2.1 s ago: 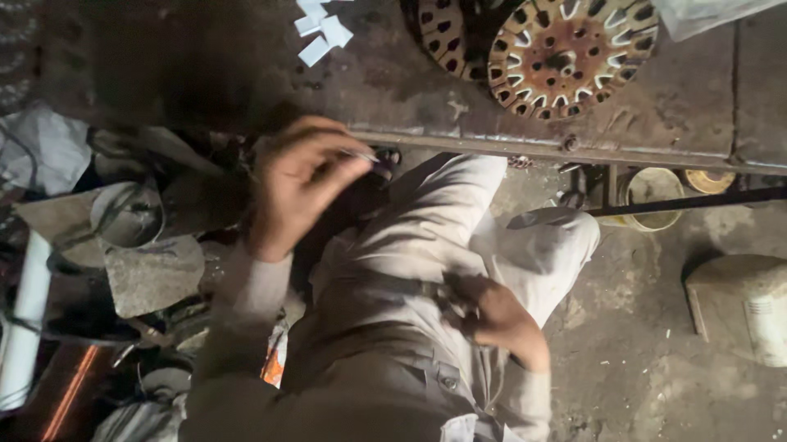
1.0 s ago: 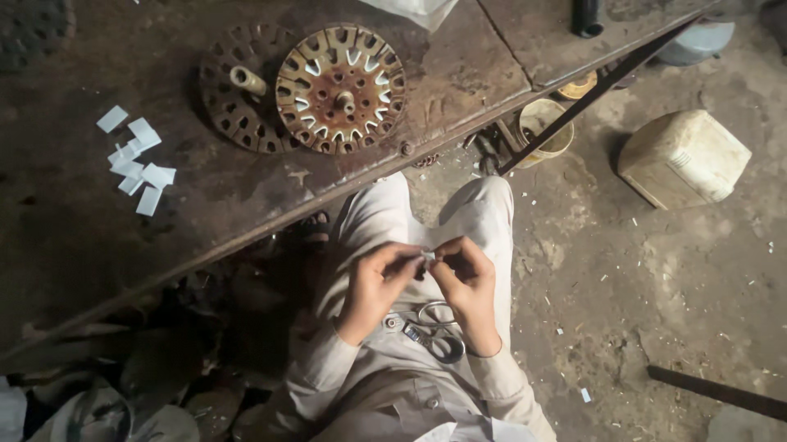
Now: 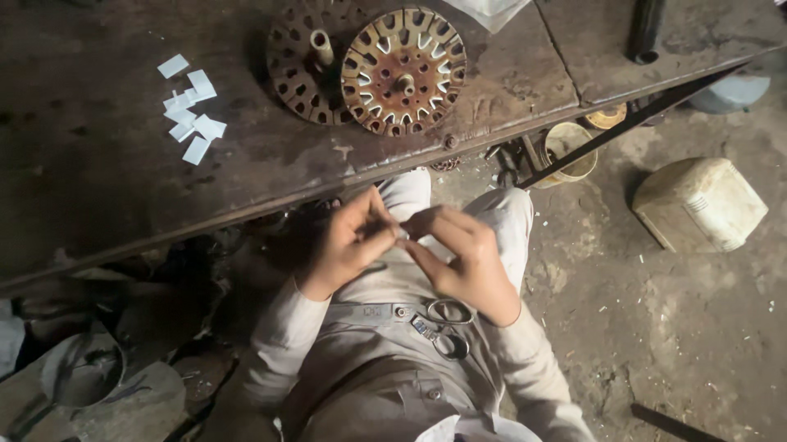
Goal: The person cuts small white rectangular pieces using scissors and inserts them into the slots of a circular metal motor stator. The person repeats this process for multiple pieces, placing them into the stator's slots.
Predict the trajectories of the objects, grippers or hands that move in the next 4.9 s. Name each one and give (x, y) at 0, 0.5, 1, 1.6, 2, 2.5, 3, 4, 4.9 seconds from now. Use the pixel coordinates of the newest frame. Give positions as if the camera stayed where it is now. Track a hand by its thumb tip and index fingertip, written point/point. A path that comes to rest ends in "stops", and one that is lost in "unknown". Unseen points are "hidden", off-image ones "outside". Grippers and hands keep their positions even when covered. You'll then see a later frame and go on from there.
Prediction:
large metal scissors: (416, 318) (416, 318) (416, 318) (416, 318) (416, 318) (416, 318) (400, 323) (360, 251) (346, 252)
round metal stator with white slot liners: (403, 72) (415, 79) (398, 78) (403, 79) (408, 79) (411, 73) (384, 123) stops
small white rectangular piece: hidden hidden hidden hidden hidden hidden hidden (258, 227) (308, 230)
left hand: (397, 226)/(388, 221) (393, 149)/(380, 110) (386, 148)/(374, 112) (385, 149)/(374, 110) (384, 149)/(377, 110) (384, 144)/(371, 97) (185, 194)/(154, 179) (259, 232)/(255, 219) (308, 235)/(300, 227)
right hand: (410, 241)/(414, 224) (430, 58)/(451, 49) (422, 56)/outside (412, 48)/(438, 20) (421, 43)/(450, 2) (427, 72)/(472, 26) (449, 340)/(430, 304) (370, 314)/(380, 284) (332, 292)/(350, 262)

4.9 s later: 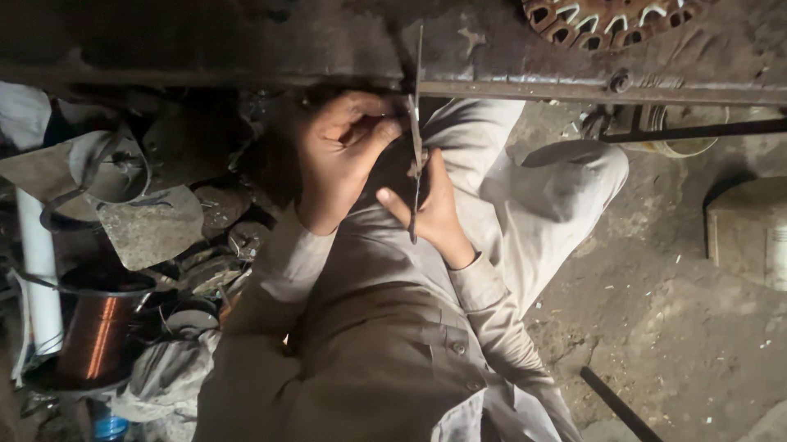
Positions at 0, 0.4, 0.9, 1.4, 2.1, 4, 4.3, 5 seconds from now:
large metal scissors: (416, 157) (422, 153) (417, 146) (415, 138) (462, 281) stops
round metal stator with white slot liners: (609, 15) (609, 15) (609, 15) (609, 15) (609, 15) (649, 46) (605, 26) (660, 65)
small white rectangular piece: (398, 118) (408, 116) (398, 121) (404, 110) (482, 172) hidden hidden hidden
left hand: (396, 124)/(391, 109) (403, 122)/(398, 108) (406, 129)/(401, 115) (408, 117)/(403, 101) (467, 180)/(471, 159) (649, 51)/outside (586, 81)/outside (645, 69)/outside
right hand: (380, 193)/(413, 169) (407, 185)/(419, 170) (401, 178)/(419, 156) (407, 176)/(421, 166) (497, 264)/(503, 238) (691, 17)/outside (624, 1)/outside unknown

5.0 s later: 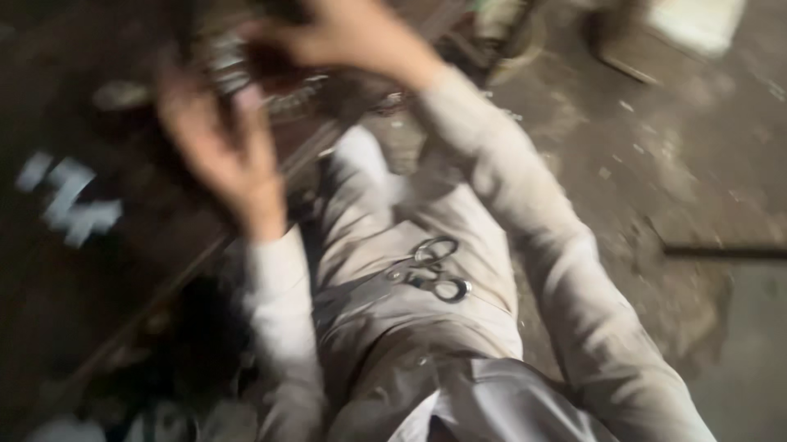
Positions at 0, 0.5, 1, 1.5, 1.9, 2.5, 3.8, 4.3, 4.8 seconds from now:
large metal scissors: (416, 270) (416, 270) (416, 270) (416, 270) (416, 270) (416, 270) (416, 270) (393, 255) (393, 69)
round metal stator with white slot liners: (268, 68) (304, 92) (345, 137) (347, 152) (349, 151) (346, 151) (157, 272) hidden hidden
left hand: (245, 90)/(175, 64) (297, 108)/(258, 71) (323, 168)/(294, 128) (321, 168)/(306, 144) (314, 177)/(306, 155) (327, 187)/(304, 141) (101, 287)/(90, 283) unknown

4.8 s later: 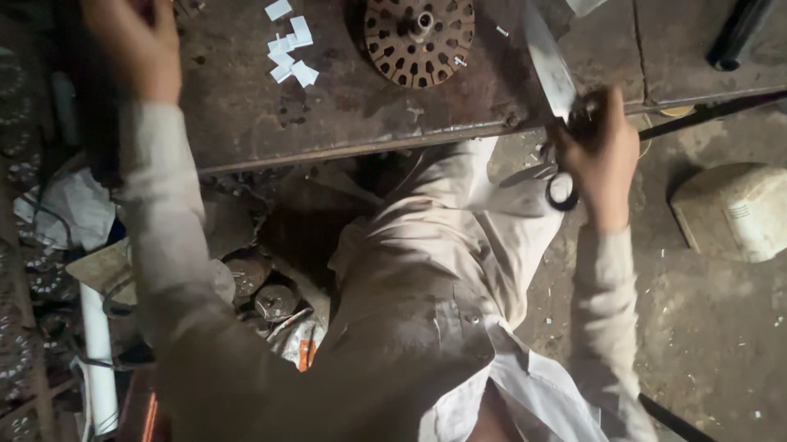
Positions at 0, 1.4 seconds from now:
large metal scissors: (561, 104) (516, 117)
right hand: (552, 123)/(587, 103) (511, 141)/(534, 126)

